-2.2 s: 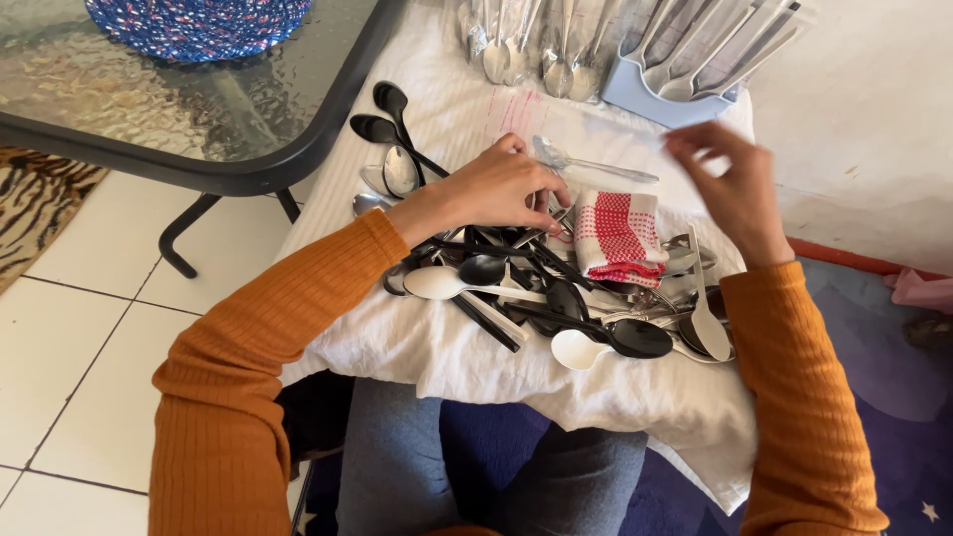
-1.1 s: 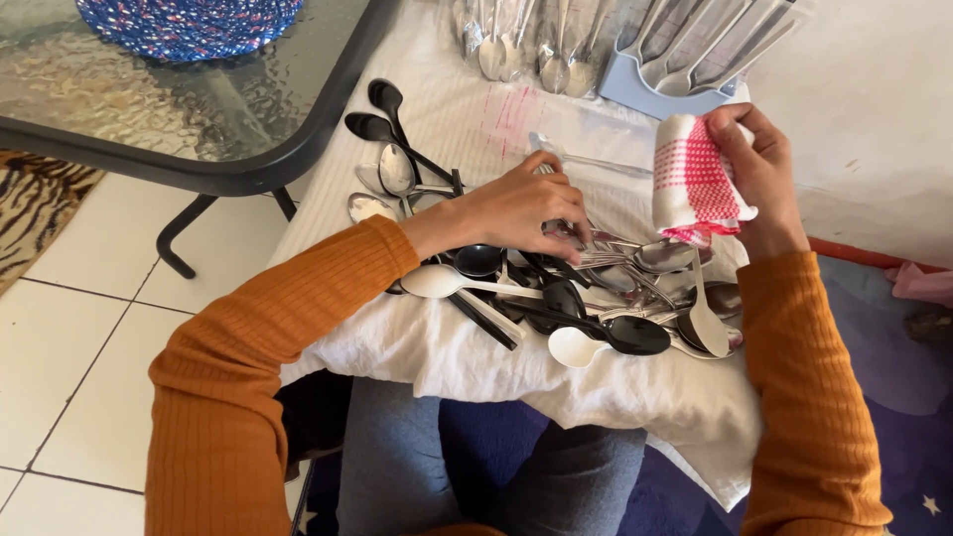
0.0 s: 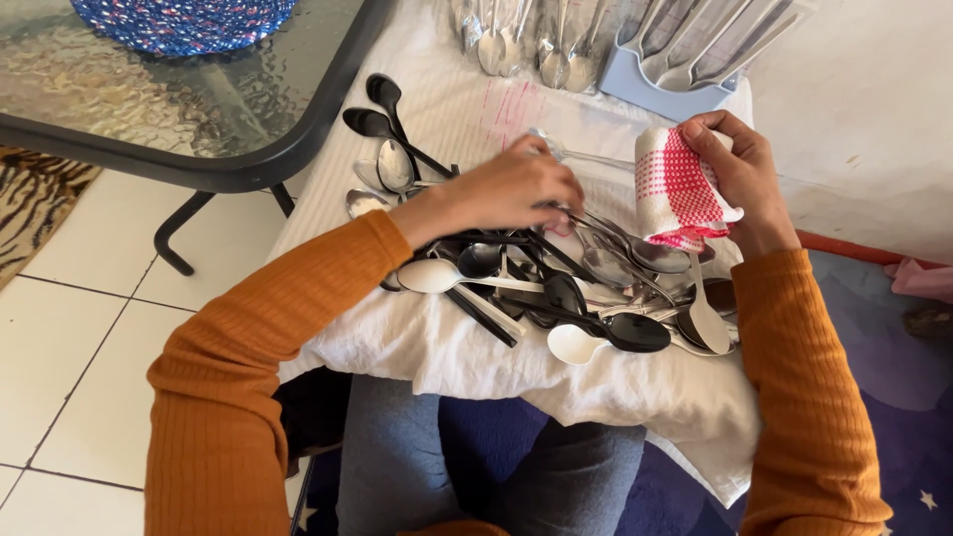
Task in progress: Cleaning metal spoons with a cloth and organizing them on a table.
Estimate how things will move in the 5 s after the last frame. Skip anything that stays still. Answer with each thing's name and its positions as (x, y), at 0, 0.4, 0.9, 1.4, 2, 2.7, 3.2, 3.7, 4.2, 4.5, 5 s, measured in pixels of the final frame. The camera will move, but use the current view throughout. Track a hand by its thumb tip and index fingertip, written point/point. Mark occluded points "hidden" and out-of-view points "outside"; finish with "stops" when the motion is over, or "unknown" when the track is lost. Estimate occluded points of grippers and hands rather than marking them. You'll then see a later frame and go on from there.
red and white checked cloth: (682, 185) (661, 216) (642, 243) (643, 245) (642, 244) (644, 247) (645, 248) (660, 225) stops
metal spoon: (393, 165) (393, 165) (393, 165) (401, 171) (458, 144) hidden hidden hidden hidden hidden hidden
left hand: (567, 231)/(578, 218) (531, 233)/(529, 204) (520, 249)/(539, 204) (431, 173)/(434, 135) (470, 113)/(484, 116) (523, 221)/(533, 180) (518, 250)/(538, 214) (515, 211)/(527, 198) (525, 194)/(535, 185) (543, 188)/(541, 181) (545, 189)/(545, 183)
right hand: (686, 125)/(687, 135) (647, 160)/(645, 156) (617, 210)/(612, 201) (613, 202)/(611, 209) (613, 201)/(606, 204) (613, 203)/(606, 204) (615, 199)/(614, 201) (560, 223)/(553, 211) (537, 264)/(524, 240) (532, 278)/(533, 255) (526, 274)/(536, 257)

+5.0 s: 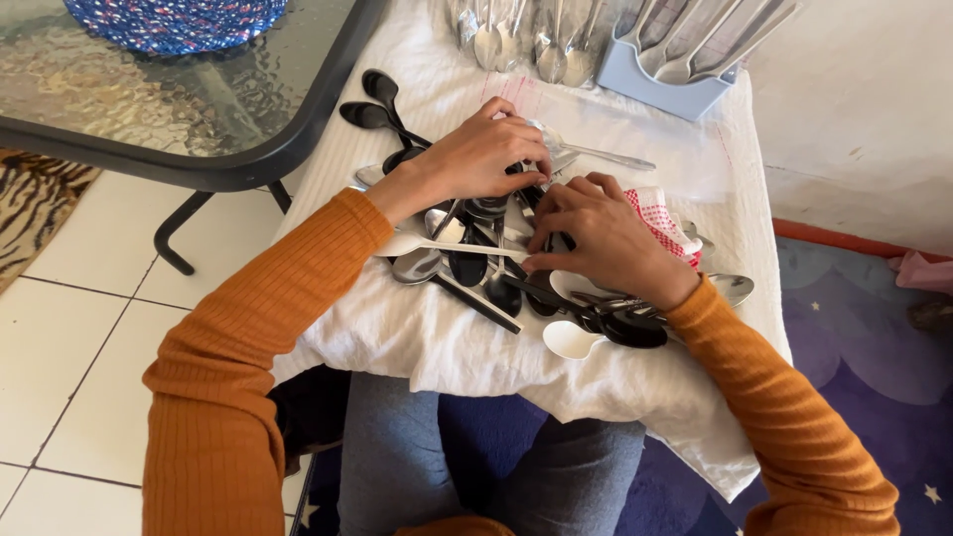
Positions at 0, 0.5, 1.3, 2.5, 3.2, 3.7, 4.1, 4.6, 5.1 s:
red and white checked cloth: (661, 223) (661, 223) (661, 223) (661, 223) (661, 223) (661, 223) (643, 236) (665, 204) (661, 148)
long metal spoon: hidden hidden hidden (599, 228) (558, 79) (537, 88) (547, 92) (565, 102) (595, 135)
left hand: (544, 185)/(544, 178) (554, 191)/(545, 184) (552, 193)/(547, 187) (561, 196)/(549, 194) (571, 135)/(593, 95) (540, 101)/(565, 105) (548, 114)/(570, 122) (557, 130)/(578, 126) (574, 173)/(594, 140)
right hand: (525, 270)/(535, 253) (526, 263)/(543, 257) (529, 254)/(546, 242) (609, 174)/(606, 152) (619, 142)/(640, 132) (627, 185)/(666, 192) (620, 217)/(677, 213) (640, 194)/(625, 166) (636, 132)/(667, 116)

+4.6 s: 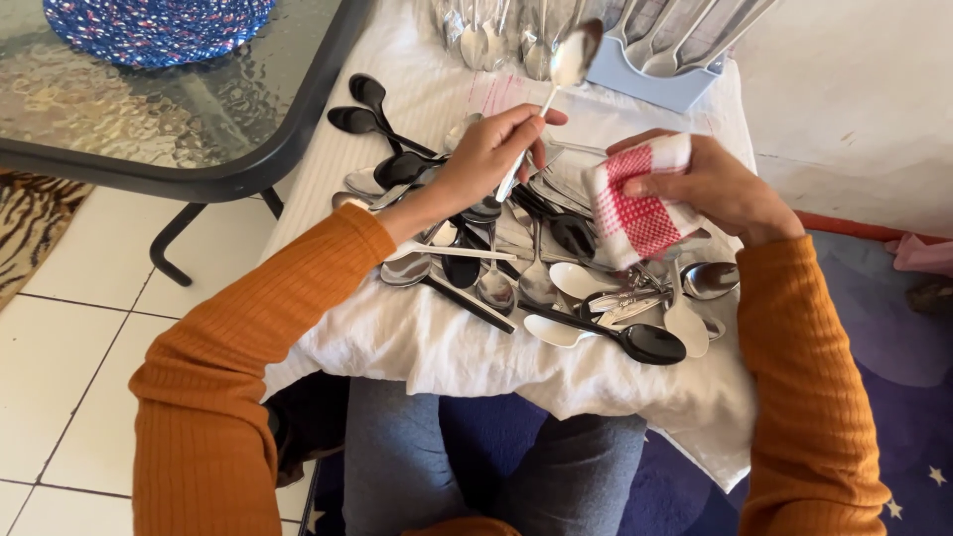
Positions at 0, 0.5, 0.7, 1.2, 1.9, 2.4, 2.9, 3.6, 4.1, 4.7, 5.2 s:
red and white checked cloth: (642, 201) (634, 146) (635, 144) (623, 146) (620, 154) (620, 151) (630, 137) (628, 143) (619, 149) (635, 139) (639, 141)
long metal spoon: (549, 101) (580, 132) (583, 135) (586, 136) (587, 140) (587, 134) (584, 133) (588, 126) stops
left hand: (542, 129)/(564, 124) (562, 171)/(580, 138) (564, 170)/(583, 137) (560, 172)/(585, 132) (558, 178)/(584, 141) (558, 175)/(582, 138) (559, 171)/(582, 128) (561, 168)/(581, 130) stops
right hand: (627, 190)/(612, 162) (621, 128)/(651, 111) (627, 128)/(653, 112) (628, 123)/(652, 109) (618, 137)/(641, 118) (617, 136)/(640, 116) (638, 111)/(668, 96) (632, 128)/(657, 107) (615, 132)/(649, 113) (639, 109)/(667, 102) (641, 122)/(674, 100)

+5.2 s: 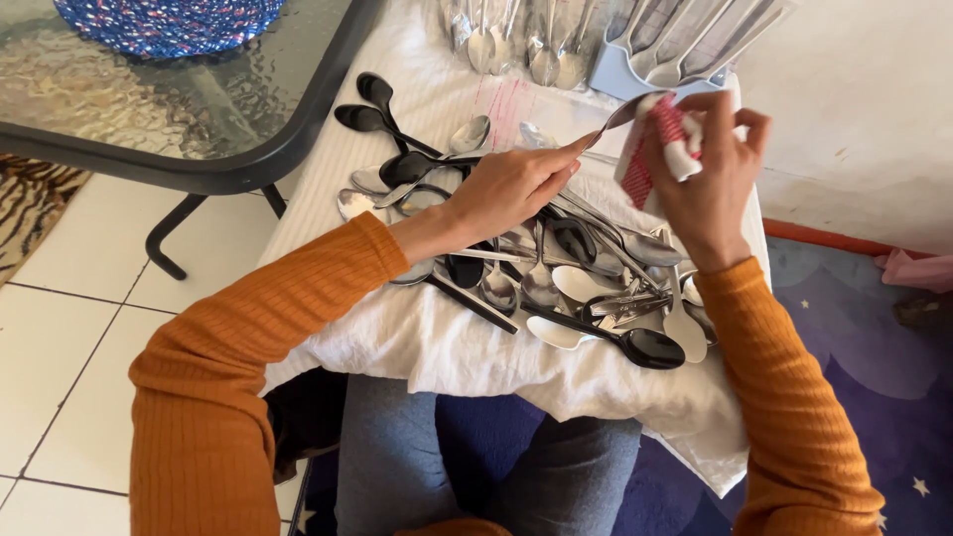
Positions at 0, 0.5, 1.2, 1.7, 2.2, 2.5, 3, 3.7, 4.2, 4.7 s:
red and white checked cloth: (655, 149) (640, 157) (664, 143) (661, 147) (651, 150) (659, 146) (668, 139) (606, 160) (573, 188) (596, 177)
long metal spoon: (597, 134) (595, 138) (597, 131) (597, 134) (597, 134) (598, 135) (599, 137) (580, 135) (570, 116) (584, 120)
left hand: (567, 176)/(588, 144) (566, 177)/(589, 142) (568, 173)/(588, 141) (570, 175)/(591, 138) (568, 175)/(589, 145) (569, 175)/(591, 144) (572, 174)/(595, 147) (569, 127)/(598, 135) (552, 113)/(588, 103) (578, 134)/(603, 117)
right hand: (648, 130)/(681, 111) (631, 144)/(653, 118) (661, 115)/(689, 110) (656, 124)/(687, 110) (639, 133)/(673, 111) (652, 120)/(682, 109) (655, 113)/(689, 102) (594, 149)/(600, 136) (556, 186)/(561, 170) (581, 170)/(585, 147)

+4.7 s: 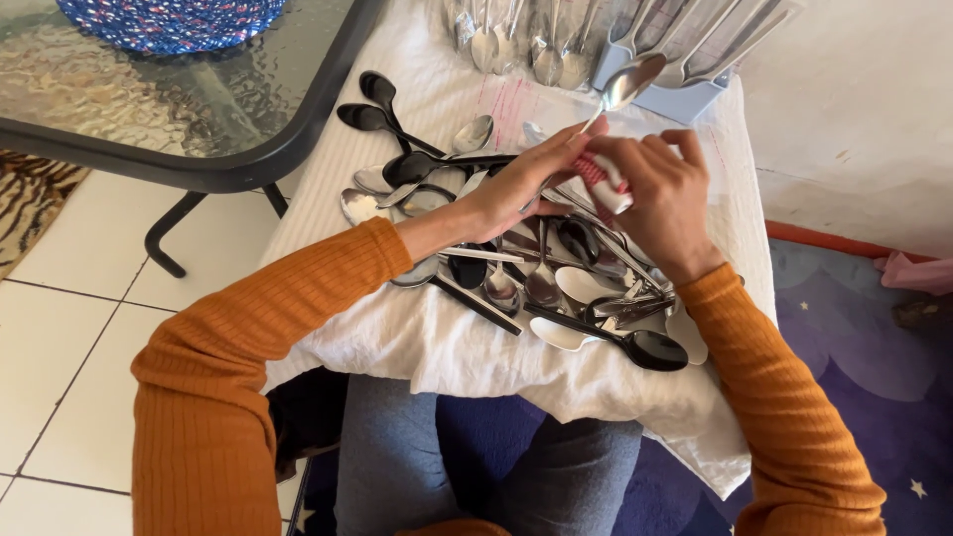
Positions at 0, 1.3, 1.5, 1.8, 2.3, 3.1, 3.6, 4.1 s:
red and white checked cloth: (602, 179) (674, 136) (664, 144) (661, 143) (678, 135) (681, 136) stops
long metal spoon: (591, 121) (605, 143) (607, 143) (609, 141) (607, 141) (607, 142) (607, 138) (595, 111)
left hand: (586, 135)/(609, 118) (592, 177)/(612, 132) (590, 179)/(614, 134) (591, 179)/(614, 131) (591, 181)/(611, 129) (590, 180)/(611, 133) (589, 177)/(608, 127) (575, 143)/(592, 110)
right hand: (586, 171)/(590, 148) (647, 111)/(681, 104) (646, 115)/(664, 110) (637, 117)/(660, 112) (658, 102)/(680, 99) (659, 103)/(686, 102) (660, 109)/(690, 101) (664, 119)/(686, 98)

